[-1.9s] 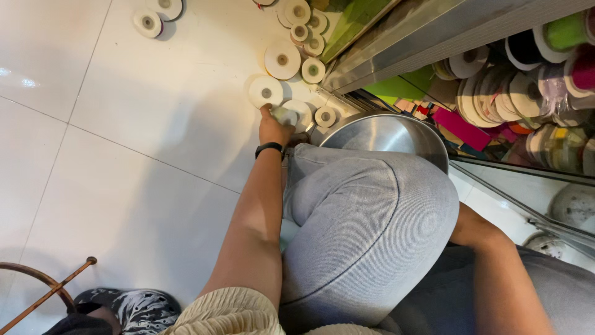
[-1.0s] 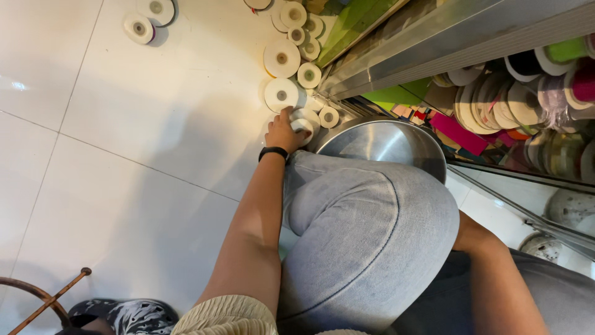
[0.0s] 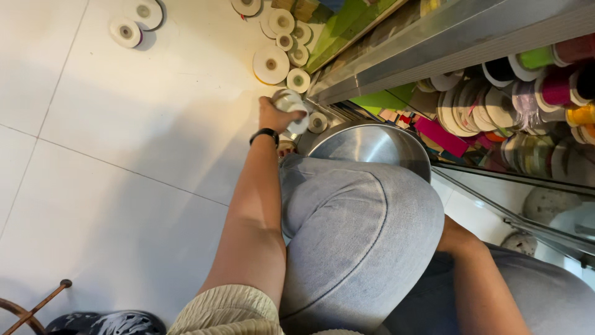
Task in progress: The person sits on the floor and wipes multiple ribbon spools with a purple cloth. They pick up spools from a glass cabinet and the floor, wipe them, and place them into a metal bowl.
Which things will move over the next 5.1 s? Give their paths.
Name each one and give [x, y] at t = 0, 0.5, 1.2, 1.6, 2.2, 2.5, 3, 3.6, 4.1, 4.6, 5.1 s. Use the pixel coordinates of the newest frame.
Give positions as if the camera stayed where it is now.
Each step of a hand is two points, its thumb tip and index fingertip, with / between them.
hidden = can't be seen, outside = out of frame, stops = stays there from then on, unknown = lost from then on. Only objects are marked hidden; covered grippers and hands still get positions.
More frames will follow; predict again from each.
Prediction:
purple cloth: hidden [447, 210] [491, 265] [525, 229] [514, 217] [503, 207] [518, 234] [581, 237] [564, 236] [545, 204] [565, 250]
purple ribbon spool: [287, 102] [411, 150] outside outside outside outside outside outside outside outside outside
light green ribbon spool: [293, 112] [266, 146] [493, 223] [385, 160] [356, 146] [362, 145] [351, 182] [338, 225] stops
yellow ribbon spool: [291, 106] [320, 142] outside [470, 202] [423, 178] [404, 191] stops
left hand: [312, 120]/[277, 105] [289, 159]/[273, 111] [594, 307]/outside [406, 204]/[410, 161] [375, 161]/[359, 138] [370, 142]/[345, 143] [523, 251]/[517, 224] [586, 237]/[586, 203] [541, 233]/[575, 226] [557, 191]/[571, 149] [584, 213]/outside
right hand: [414, 237]/[410, 212] [466, 223]/[442, 202] [562, 225]/[550, 198] [576, 202]/[577, 196] [585, 201]/[574, 192] [579, 200]/[567, 191] outside/[571, 202] [552, 215]/[540, 183] [541, 213]/[540, 177] outside outside/[581, 199]

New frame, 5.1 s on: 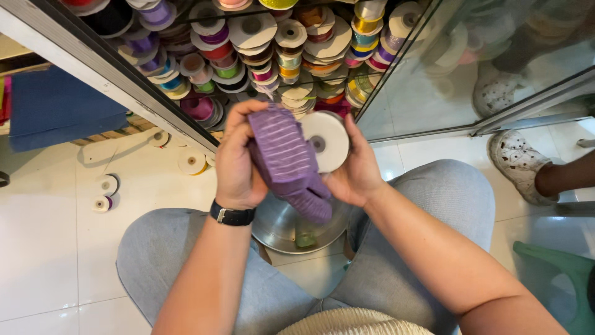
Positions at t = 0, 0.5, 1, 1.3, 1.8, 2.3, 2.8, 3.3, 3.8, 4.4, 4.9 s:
purple cloth: [286, 160] [332, 181] [318, 182] [273, 173] [245, 201] [237, 213] [245, 201] [240, 184] [230, 186] [238, 153] [272, 162]
purple ribbon spool: [321, 142] [334, 135] [331, 139] [313, 149] [279, 139] [245, 100] [250, 102] stops
light green ribbon spool: [305, 239] [305, 239] [305, 239] [305, 239] [305, 239] [305, 239] [305, 239] [299, 241] [272, 216] [294, 134] [288, 128]
left hand: [264, 137]/[265, 111] [332, 171]/[343, 160] [317, 170]/[332, 162] [327, 184]/[338, 175] [299, 208]/[296, 216] [288, 210]/[295, 222] [243, 196]/[247, 189] [231, 176]/[239, 167] [221, 176]/[225, 157] [217, 140]/[219, 127] [296, 168]/[307, 163]
right hand: [346, 120]/[307, 120] [359, 121]/[331, 122] [354, 120]/[326, 114] [331, 138]/[308, 148] [265, 160]/[287, 132] [248, 113]/[254, 112] [244, 125]/[240, 111] [312, 272]/[306, 261] [268, 222]/[264, 208] [315, 116]/[283, 104] [303, 131]/[288, 109]

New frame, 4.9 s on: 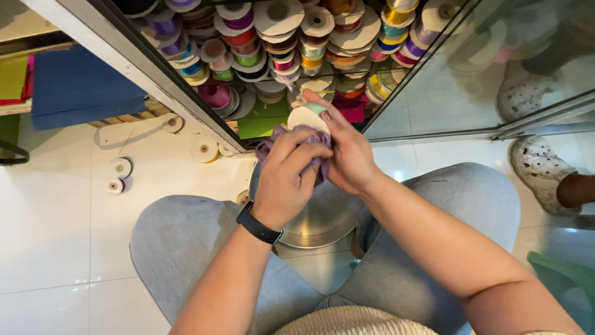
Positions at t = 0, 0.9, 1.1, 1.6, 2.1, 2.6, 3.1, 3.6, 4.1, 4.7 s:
purple cloth: [293, 154] [285, 157] [281, 166] [280, 181] [282, 177] [284, 182] [273, 196] [275, 156] [279, 160] [263, 200]
light green ribbon spool: [309, 119] [322, 120] [318, 120] [325, 115] [316, 119] [319, 119] [301, 142] [296, 145] [299, 150] [281, 138]
left hand: [317, 161]/[329, 156] [326, 162]/[300, 142] [308, 147]/[295, 142] [285, 137]/[283, 136] [299, 145]/[297, 142] [294, 141]/[297, 134] [282, 147]/[285, 148] [285, 164]/[282, 144] [295, 169]/[293, 147] [283, 154]/[267, 141]
right hand: [326, 123]/[311, 100] [338, 104]/[329, 109] [335, 110]/[330, 109] [344, 108]/[326, 99] [331, 111]/[328, 106] [321, 123]/[327, 98] [298, 143]/[305, 129] [289, 153]/[292, 130] [308, 141]/[302, 133] [289, 154]/[291, 129]

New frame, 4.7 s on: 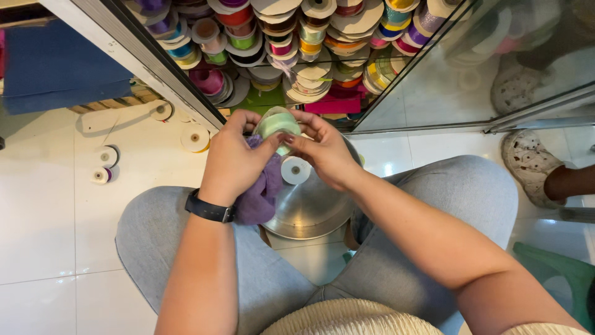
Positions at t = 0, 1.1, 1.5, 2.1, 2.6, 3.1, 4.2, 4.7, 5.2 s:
purple cloth: [260, 191] [263, 201] [264, 206] [264, 206] [262, 212] [257, 225] [235, 166] [255, 168] [287, 123]
light green ribbon spool: [278, 127] [341, 83] [346, 97] [349, 92] [314, 126] [268, 113] [265, 84] stops
yellow ribbon spool: [296, 170] [296, 170] [296, 170] [296, 170] [296, 170] [296, 170] [296, 170] [286, 167] [301, 142]
left hand: [282, 143]/[265, 129] [292, 165]/[285, 147] [290, 169]/[283, 152] [291, 169]/[282, 152] [291, 175]/[285, 161] [298, 183]/[291, 174] [238, 123]/[233, 122] [261, 124]/[247, 128] [277, 129]/[277, 108]
right hand: [287, 143]/[289, 118] [348, 85]/[345, 97] [354, 96]/[354, 107] [355, 93]/[350, 110] [317, 129]/[322, 131] [269, 120]/[283, 122] [284, 179]/[287, 152] [269, 178]/[279, 155] [307, 125]/[291, 140]

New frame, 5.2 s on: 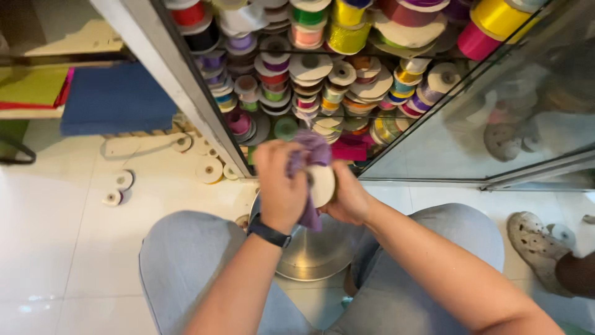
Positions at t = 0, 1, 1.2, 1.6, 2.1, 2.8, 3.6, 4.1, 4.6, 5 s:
purple cloth: [310, 167] [345, 187] [317, 210] [310, 192] [323, 177] [318, 221] [289, 205] [329, 210] [299, 184] [304, 179]
yellow ribbon spool: [320, 185] [344, 171] [334, 189] [327, 200] [332, 186] [341, 166] [342, 193] [353, 179] [289, 133] [298, 131]
left hand: [300, 172]/[303, 154] [358, 206]/[352, 197] [327, 173]/[321, 171] [311, 177]/[308, 169] [331, 190]/[333, 189] [335, 176]/[311, 157] [346, 197]/[339, 195] [358, 211]/[339, 182] [276, 135]/[277, 143] [289, 131]/[272, 138]
right hand: [325, 171]/[309, 182] [364, 154]/[338, 144] [346, 160]/[315, 153] [324, 183]/[314, 181] [315, 196]/[301, 203] [373, 152]/[358, 145] [341, 171]/[321, 155] [362, 161]/[345, 161] [314, 193]/[303, 178] [306, 268]/[301, 249]

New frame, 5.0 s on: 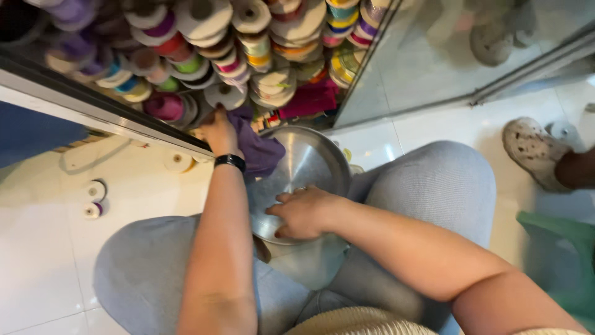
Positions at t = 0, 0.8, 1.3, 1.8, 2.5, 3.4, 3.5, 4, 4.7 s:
purple cloth: [256, 144] [214, 215] [202, 191] [153, 188] [108, 196] [233, 236] [237, 239] [239, 236] [241, 232]
metal bowl: [293, 181] [283, 184] [276, 180] [252, 175] [217, 185] [291, 239] [295, 241] [287, 242] [288, 239]
small red ribbon spool: hidden hidden hidden [326, 146] [333, 147] [277, 212] [272, 201] [266, 193] [266, 193]
small yellow ribbon spool: hidden hidden hidden hidden [318, 154] [288, 197] [283, 204] stops
small orange-gold ribbon spool: hidden hidden hidden [293, 151] [293, 151] [293, 151] [293, 151] [285, 160] [288, 226]
left hand: [218, 95]/[206, 107] [253, 175]/[243, 167] [241, 176]/[229, 148] [205, 185]/[209, 174] [160, 184]/[175, 167] [236, 215]/[238, 215] [242, 218]/[243, 220] [245, 215]/[249, 213] [245, 217]/[244, 215]
right hand: [274, 239]/[270, 219] [328, 133]/[328, 136] [317, 148]/[316, 150] [314, 162]/[335, 142] [325, 145]/[334, 138] [271, 222]/[274, 204] [266, 192]/[269, 184] [275, 160]/[277, 154] [278, 186]/[283, 181]

